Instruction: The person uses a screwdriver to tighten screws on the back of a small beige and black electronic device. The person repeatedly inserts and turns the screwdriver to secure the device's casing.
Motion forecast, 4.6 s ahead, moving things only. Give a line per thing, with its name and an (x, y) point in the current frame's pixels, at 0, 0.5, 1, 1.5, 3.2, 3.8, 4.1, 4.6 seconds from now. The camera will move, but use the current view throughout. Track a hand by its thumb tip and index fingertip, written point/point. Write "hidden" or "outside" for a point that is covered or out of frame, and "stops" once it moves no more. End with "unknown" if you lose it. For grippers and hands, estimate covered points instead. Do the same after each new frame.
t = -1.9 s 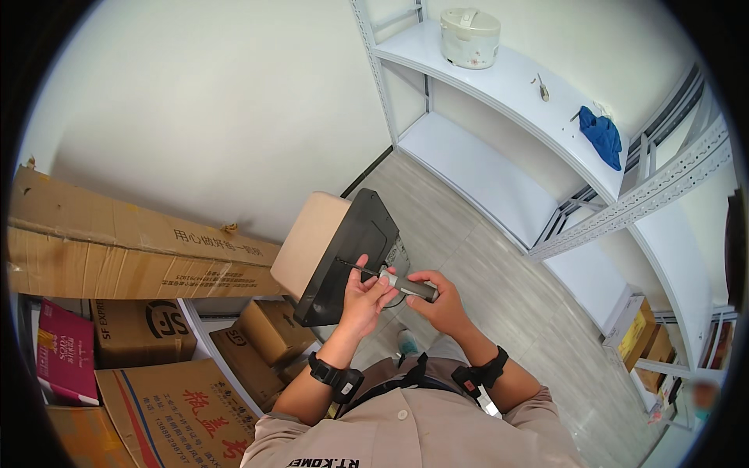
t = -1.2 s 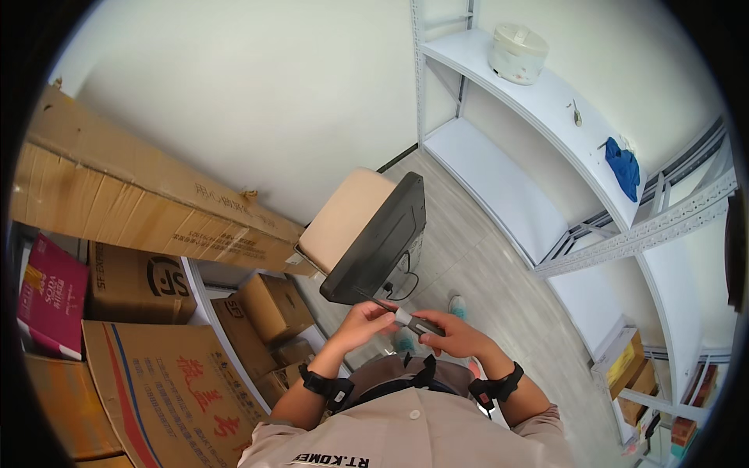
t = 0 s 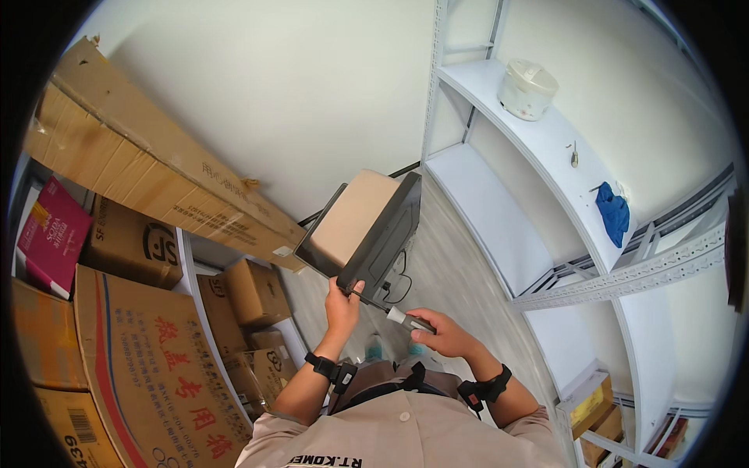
left hand: (360, 283)/(345, 281) (363, 307)/(351, 299) (388, 306)/(388, 308) (387, 308)/(387, 311) (393, 298)/(395, 302) (403, 305)/(401, 301) stops
right hand: (413, 333)/(405, 316) (418, 320)/(407, 312) (417, 321)/(406, 316) (410, 321)/(399, 315) (401, 326)/(405, 304) (411, 326)/(417, 309) (425, 314)/(417, 315) (422, 318)/(416, 314)

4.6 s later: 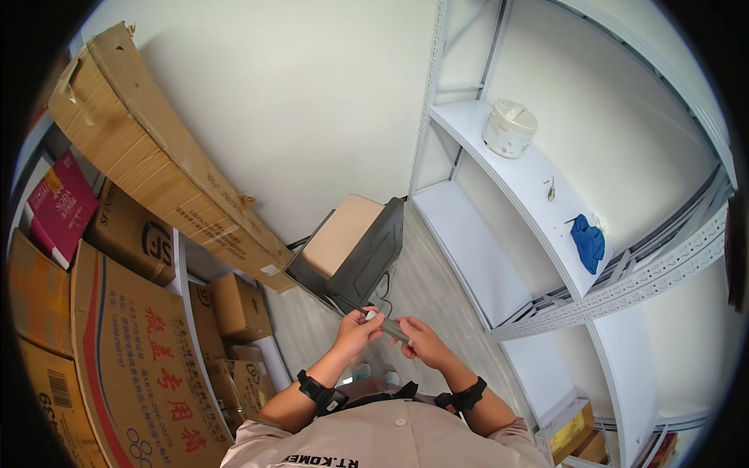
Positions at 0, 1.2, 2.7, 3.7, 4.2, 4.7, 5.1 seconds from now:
left hand: (380, 314)/(379, 312) (378, 317)/(377, 312) (372, 315)/(372, 304) (377, 320)/(377, 314) (347, 299)/(349, 302) stops

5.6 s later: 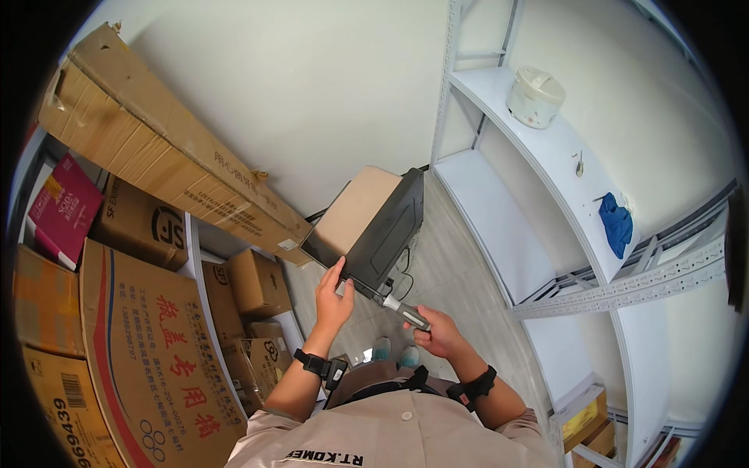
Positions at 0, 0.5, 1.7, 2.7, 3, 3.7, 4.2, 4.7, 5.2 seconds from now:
left hand: (350, 280)/(343, 259) (350, 281)/(344, 257) (349, 278)/(343, 258) (357, 276)/(342, 258) (357, 277)/(336, 263) (359, 280)/(341, 263) stops
right hand: (422, 305)/(409, 311) (424, 305)/(410, 313) (409, 318)/(408, 307) (405, 312)/(409, 296) (405, 314)/(409, 302) (420, 307)/(405, 321) (424, 307)/(415, 305) (403, 324)/(409, 307) (416, 308)/(405, 315)

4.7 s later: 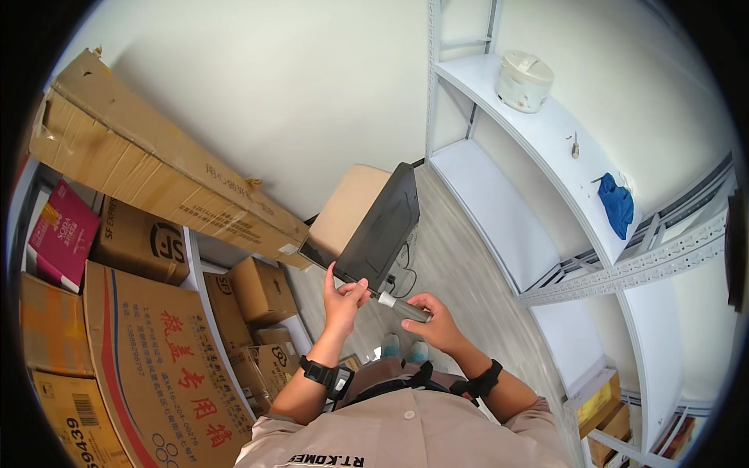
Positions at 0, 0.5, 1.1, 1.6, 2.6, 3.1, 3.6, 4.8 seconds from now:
right hand: (404, 322)/(409, 304) (417, 305)/(407, 312) (418, 302)/(408, 303) (402, 320)/(403, 300) (402, 322)/(404, 305) (403, 326)/(405, 308) (405, 327)/(407, 309) (411, 328)/(410, 310)

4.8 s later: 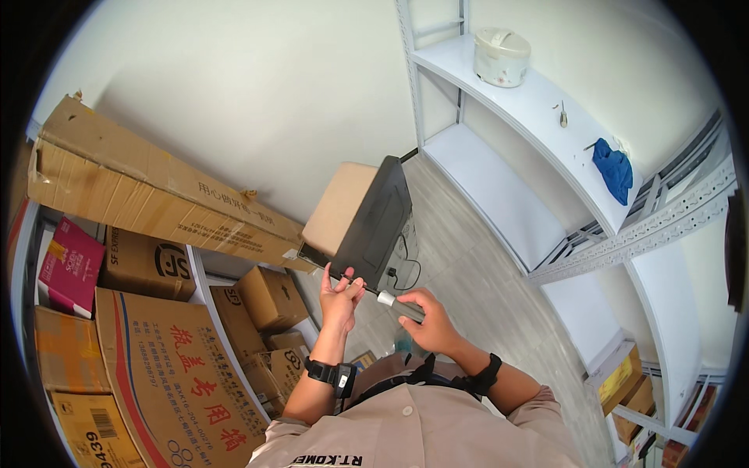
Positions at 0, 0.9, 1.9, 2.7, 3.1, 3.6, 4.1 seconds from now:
gray-handled screwdriver: (393, 302) (410, 300) (435, 286) (602, 252) (616, 231) (617, 221) (604, 200)
tiny screw: hidden hidden (369, 250) (564, 173) (556, 156) hidden hidden
left hand: (360, 280)/(334, 263) (347, 276)/(329, 267) (367, 250)/(367, 242) (562, 171)/(563, 169) (560, 155)/(560, 153) (559, 160)/(558, 159) (554, 159)/(551, 151)
right hand: (405, 319)/(402, 301) (421, 313)/(419, 297) (453, 287)/(442, 280) (616, 255)/(605, 249) (628, 238)/(620, 233) (628, 230)/(621, 224) (612, 207)/(607, 202)

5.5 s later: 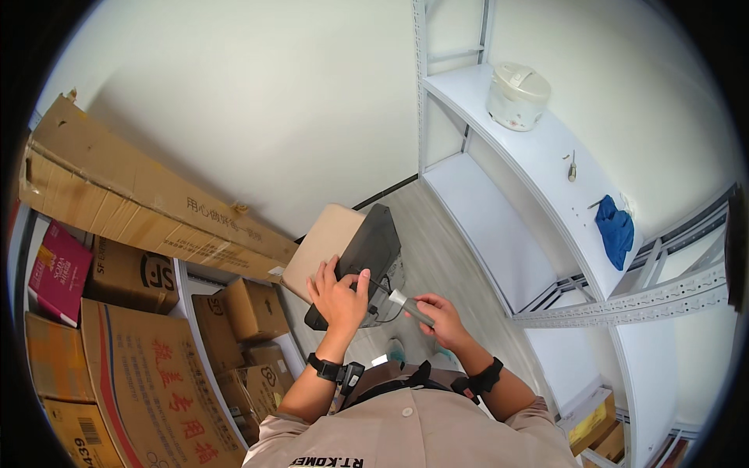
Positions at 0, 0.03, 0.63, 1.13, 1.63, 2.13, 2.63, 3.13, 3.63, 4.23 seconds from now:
gray-handled screwdriver: (405, 302) (405, 302) (401, 298) (402, 298) (401, 296) (399, 294) (398, 293) stops
left hand: (366, 275)/(356, 279) (366, 274)/(356, 279) (366, 273)/(357, 278) (367, 273)/(358, 278) (364, 272)/(356, 276) (362, 272)/(354, 277) (359, 268)/(355, 277) (366, 279)/(358, 286) (366, 269)/(367, 276) (365, 270)/(368, 269)
right hand: (419, 303)/(411, 301) (419, 303)/(410, 301) (416, 297)/(407, 296) (418, 296)/(407, 299) (414, 296)/(406, 296) (406, 305)/(407, 293) (411, 305)/(409, 291) (407, 296)/(404, 289) stops

